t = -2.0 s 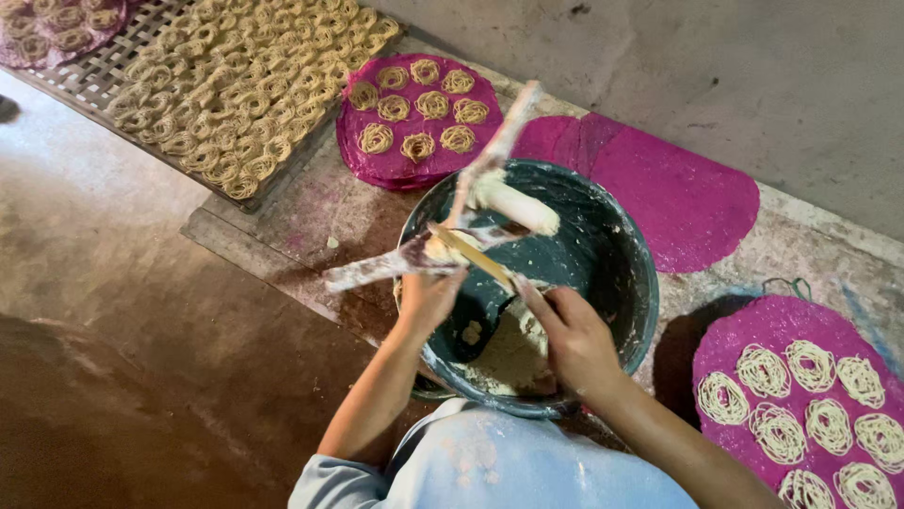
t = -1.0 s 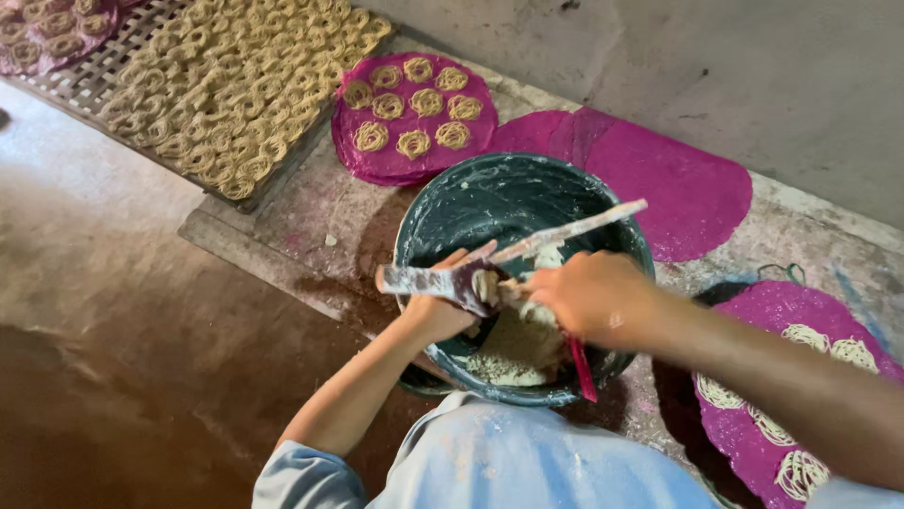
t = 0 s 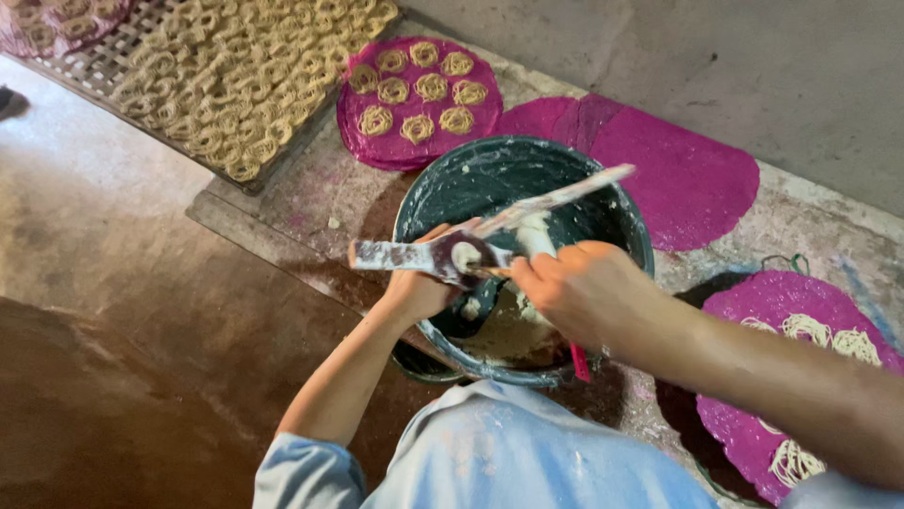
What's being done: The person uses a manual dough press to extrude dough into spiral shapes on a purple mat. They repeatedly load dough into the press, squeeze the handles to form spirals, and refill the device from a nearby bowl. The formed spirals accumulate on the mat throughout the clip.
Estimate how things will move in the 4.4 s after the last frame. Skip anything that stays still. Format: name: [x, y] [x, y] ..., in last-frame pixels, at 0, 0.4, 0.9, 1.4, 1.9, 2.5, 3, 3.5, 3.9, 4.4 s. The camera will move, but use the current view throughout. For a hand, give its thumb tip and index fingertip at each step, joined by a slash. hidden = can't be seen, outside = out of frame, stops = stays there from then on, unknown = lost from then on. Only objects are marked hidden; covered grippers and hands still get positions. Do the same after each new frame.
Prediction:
wooden two-handled dough press: [473, 250] [481, 227] [674, 386] [767, 411] [880, 486] [838, 446] [844, 433] [803, 414] [852, 406] [848, 280]
wooden dough spatula: [497, 271] [560, 340] [532, 332] stops
left hand: [473, 277]/[473, 229] [473, 273]/[470, 241] [645, 414]/[652, 379] [765, 448]/[772, 427] [805, 346]/[864, 344] [771, 308]/[797, 318] [779, 296]/[804, 305] [702, 357]/[712, 354] [755, 276]/[796, 276] [800, 165]/[813, 173]
right hand: [546, 287]/[527, 263] [564, 315]/[544, 273] [805, 454]/[786, 372] outside/[837, 415] outside outside [903, 505]/outside [887, 494]/[821, 498] outside/[837, 474] [893, 328]/[849, 359]

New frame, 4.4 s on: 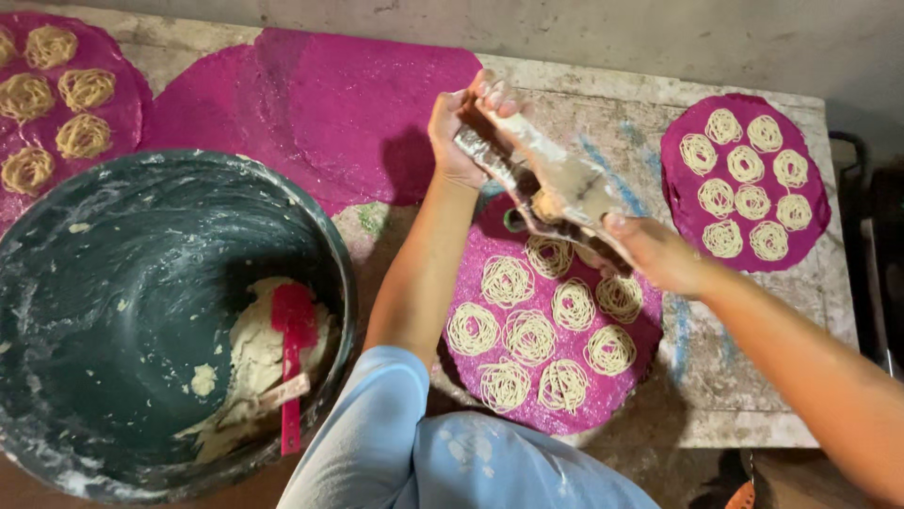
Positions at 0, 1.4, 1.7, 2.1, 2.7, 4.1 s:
wooden two-handled dough press: [558, 192] [578, 141] [675, 185] [750, 349] [680, 384] [670, 387]
round purple mesh mat: [551, 311] [551, 311] [551, 311] [551, 311] [551, 311] [803, 330]
left hand: [458, 86]/[475, 91] [481, 135]/[489, 127] [438, 244]/[434, 240] [432, 259]/[450, 250] [444, 288]/[453, 265] [772, 269]/[760, 263]
right hand: [611, 221]/[600, 252] [609, 175]/[589, 204] [714, 234]/[655, 226] [714, 389]/[722, 396] [663, 392]/[725, 378] outside

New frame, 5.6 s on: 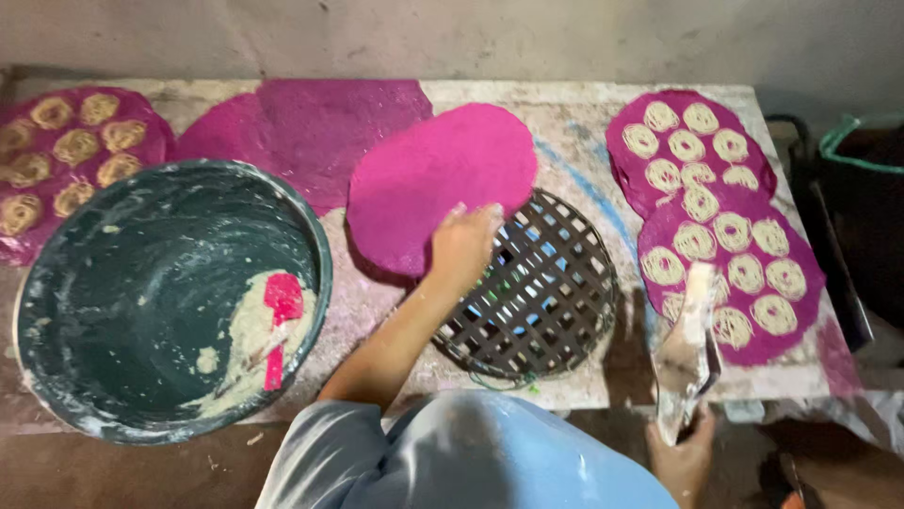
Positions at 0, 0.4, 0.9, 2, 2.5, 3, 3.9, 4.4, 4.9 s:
wooden two-handled dough press: [686, 356] [703, 360] [542, 322] [499, 281] [504, 270] [486, 273] [462, 240] [466, 216] [429, 212]
round purple mesh mat: [441, 184] [509, 251] [521, 266] stops
left hand: [498, 220]/[499, 211] [572, 313]/[571, 304] [444, 218]/[506, 207] [407, 214]/[427, 231] [446, 250]/[482, 268] [379, 208]/[415, 209] [364, 188]/[385, 207] [418, 204]/[460, 223] [415, 271]/[396, 224]
right hand: [650, 416]/[696, 396] [660, 417]/[703, 391] [608, 362]/[573, 378] [563, 302]/[582, 340] [551, 292]/[551, 292] [547, 282]/[558, 296] [511, 245]/[533, 274] [518, 224]/[523, 244] [491, 248]/[491, 235]

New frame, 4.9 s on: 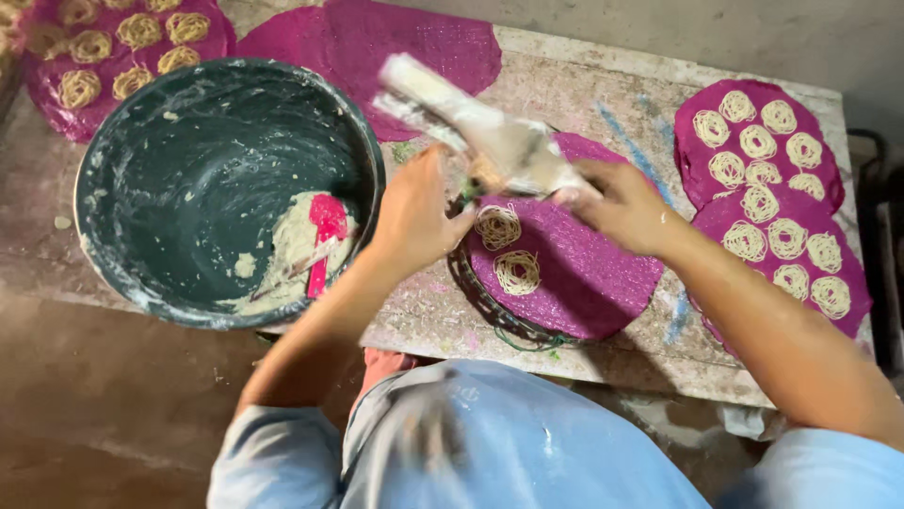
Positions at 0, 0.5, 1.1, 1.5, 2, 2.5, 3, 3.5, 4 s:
wooden two-handled dough press: [501, 148] [282, 302] [265, 229] [175, 231] [158, 227] [121, 226] [137, 233] [143, 228] [110, 206]
wooden dough spatula: [308, 263] [308, 263] [308, 263] [308, 263] [308, 263] [311, 262] [269, 229] [330, 271] [268, 281]
left hand: [473, 208]/[465, 156] [312, 322]/[357, 295] [239, 274]/[275, 270] [186, 268]/[203, 244] [182, 264]/[183, 233] [162, 241]/[120, 221] [167, 238]/[142, 229] [172, 232]/[144, 215] [151, 216]/[103, 188]
right hand: [554, 199]/[552, 189] [385, 307]/[416, 291] [348, 166]/[322, 143] [535, 222]/[511, 199] [557, 230]/[551, 218] [336, 267]/[339, 244] [342, 226]/[322, 207] [371, 294]/[372, 283] [319, 282]/[318, 274]

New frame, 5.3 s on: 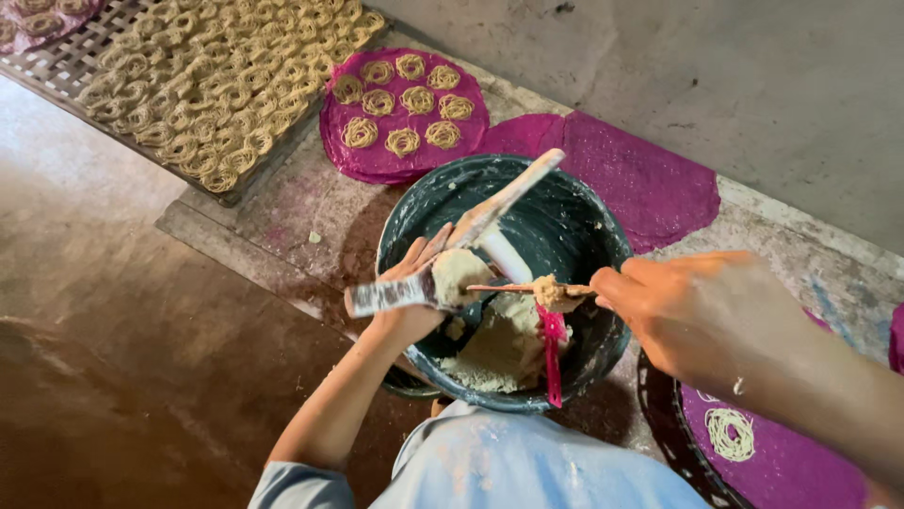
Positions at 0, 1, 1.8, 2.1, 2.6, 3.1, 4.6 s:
wooden two-handled dough press: [463, 266] [467, 267] [445, 213] [458, 224] [455, 234] [641, 415] [823, 437]
wooden dough spatula: [544, 290] [546, 288] [494, 297] [510, 249] [533, 338] stops
round purple mesh mat: [784, 424] [784, 424] [784, 424] [784, 424] [784, 424] [784, 424] [789, 396]
round dark woven bamboo tray: [756, 427] [756, 427] [756, 427] [756, 427] [756, 427] [756, 427] [778, 401]
left hand: [476, 288]/[476, 253] [480, 287]/[481, 248] [461, 218]/[447, 180] [471, 261]/[465, 214] [462, 280]/[460, 246] [591, 422]/[602, 389] [706, 353]/[687, 308]
right hand: [606, 304]/[594, 292] [625, 300]/[597, 290] [523, 317]/[511, 287] [544, 279]/[533, 255] [556, 318]/[554, 268] [757, 491]/[763, 420] outside/[795, 476]

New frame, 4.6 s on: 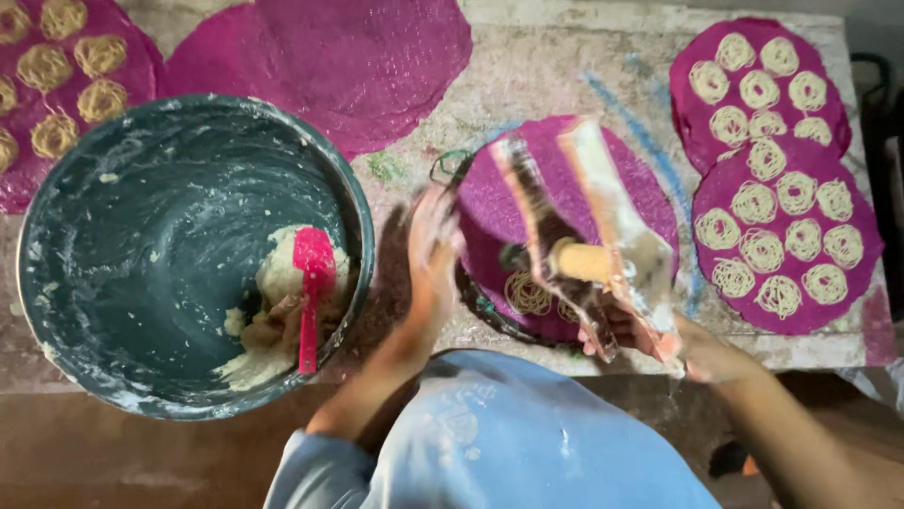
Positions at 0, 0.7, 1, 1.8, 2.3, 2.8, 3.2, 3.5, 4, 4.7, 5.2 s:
wooden two-handled dough press: [590, 259] [573, 226] [564, 234] [563, 210] [577, 200] [569, 165] [558, 154] [545, 159] [554, 142] [613, 194] [713, 194]
left hand: [462, 232]/[442, 188] [448, 146]/[477, 120] [453, 151]/[467, 145] [444, 119]/[486, 126] [478, 243]/[481, 195] [455, 91]/[479, 65] [445, 75]/[467, 68] [437, 74]/[452, 72] [458, 98]/[482, 95] [503, 158]/[509, 140] [488, 166]/[500, 150]
right hand: [660, 335]/[587, 300] [659, 255]/[628, 272] [640, 255]/[621, 274] [630, 231]/[599, 258] [651, 227]/[602, 246] [638, 183]/[610, 228] [614, 170]/[607, 216] [602, 181]/[595, 226] [617, 153]/[595, 186] [690, 217]/[628, 239] [779, 241]/[696, 235]

